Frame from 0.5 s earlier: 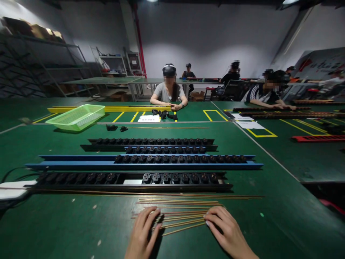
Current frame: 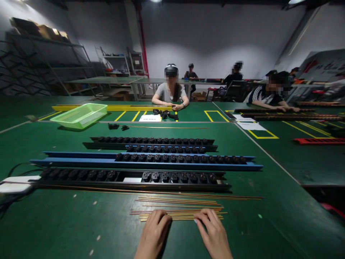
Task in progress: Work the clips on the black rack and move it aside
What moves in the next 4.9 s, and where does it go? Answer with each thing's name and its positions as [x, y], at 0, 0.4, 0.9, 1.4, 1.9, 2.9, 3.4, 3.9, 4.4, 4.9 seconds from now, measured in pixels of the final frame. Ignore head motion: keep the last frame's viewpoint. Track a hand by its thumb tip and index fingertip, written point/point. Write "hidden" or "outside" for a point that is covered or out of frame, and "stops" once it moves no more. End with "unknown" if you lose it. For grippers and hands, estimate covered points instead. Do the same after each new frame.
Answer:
thin brass rod: hidden hidden [184, 212] [186, 185] [184, 174] [183, 174] [183, 174] [181, 173] stops
bunch of brass rods: [181, 214] [180, 208] [181, 204] [178, 201] stops
left hand: [169, 222]/[173, 221] [165, 221]/[174, 215] [168, 214]/[177, 208] [168, 188]/[175, 182] [177, 183]/[177, 170] [177, 183]/[176, 168] [177, 181]/[175, 168] [176, 181]/[175, 167] [176, 180]/[176, 167] [171, 179]/[175, 169]
right hand: [199, 220]/[195, 218] [202, 219]/[197, 219] [201, 211]/[197, 213] [201, 190]/[193, 184] [197, 179]/[190, 175] [195, 174]/[190, 173] [186, 184]/[186, 170] [185, 183]/[187, 169] [184, 183]/[187, 169] [176, 179]/[177, 166]

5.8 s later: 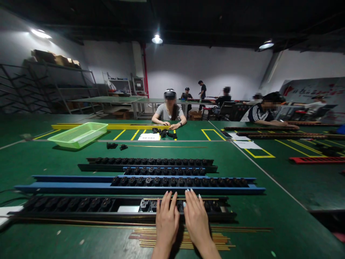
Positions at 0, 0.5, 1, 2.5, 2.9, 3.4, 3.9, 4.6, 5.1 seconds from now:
right hand: [185, 207]/[185, 193] [188, 207]/[187, 193] [195, 208]/[194, 193] [207, 211]/[207, 196] [203, 214]/[203, 197] [189, 216]/[194, 197] [189, 214]/[194, 196] [177, 213]/[179, 195] [178, 213]/[178, 197]

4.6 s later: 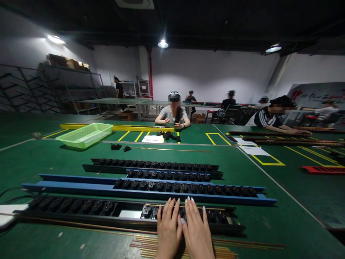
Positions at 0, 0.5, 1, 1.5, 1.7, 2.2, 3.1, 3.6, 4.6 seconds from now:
left hand: [175, 217]/[180, 201] [176, 217]/[182, 200] [175, 217]/[178, 199] [169, 215]/[168, 198] [169, 215]/[168, 199] [161, 215]/[162, 199] [157, 215]/[153, 198] [164, 217]/[160, 200] [174, 222]/[175, 203]

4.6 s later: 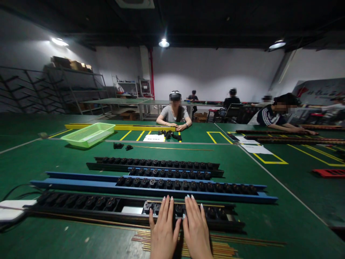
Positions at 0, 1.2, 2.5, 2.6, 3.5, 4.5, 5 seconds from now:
left hand: [174, 218]/[175, 200] [181, 216]/[184, 199] stops
right hand: [186, 217]/[185, 198] [192, 215]/[192, 200] [209, 218]/[211, 200] [209, 218]/[211, 200] [209, 217]/[211, 200] [201, 217]/[201, 199] [191, 217]/[192, 200]

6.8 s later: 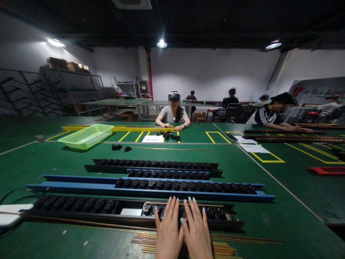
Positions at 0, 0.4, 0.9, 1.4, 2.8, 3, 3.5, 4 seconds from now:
left hand: [178, 219]/[181, 201] [173, 220]/[178, 201] [170, 218]/[170, 200] [168, 216]/[169, 199] [160, 216]/[159, 199] [160, 216]/[159, 200] [158, 216]/[156, 199] [156, 216]/[154, 200]

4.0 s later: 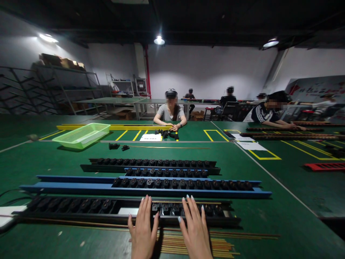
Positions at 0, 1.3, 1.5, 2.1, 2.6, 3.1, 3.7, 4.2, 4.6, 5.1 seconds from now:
left hand: [153, 214]/[151, 198] [168, 214]/[168, 197] [169, 216]/[171, 198] [177, 219]/[182, 201] [179, 219]/[185, 200] [180, 218]/[185, 200] [185, 217]/[184, 199] [184, 217]/[184, 199] unknown
right hand: [181, 217]/[182, 199] [182, 218]/[182, 199] [180, 218]/[182, 199] [182, 218]/[181, 201] [183, 218]/[182, 200] [184, 216]/[187, 198] [193, 214]/[198, 196] [202, 214]/[205, 197] [205, 213]/[209, 197] [207, 213]/[211, 197]

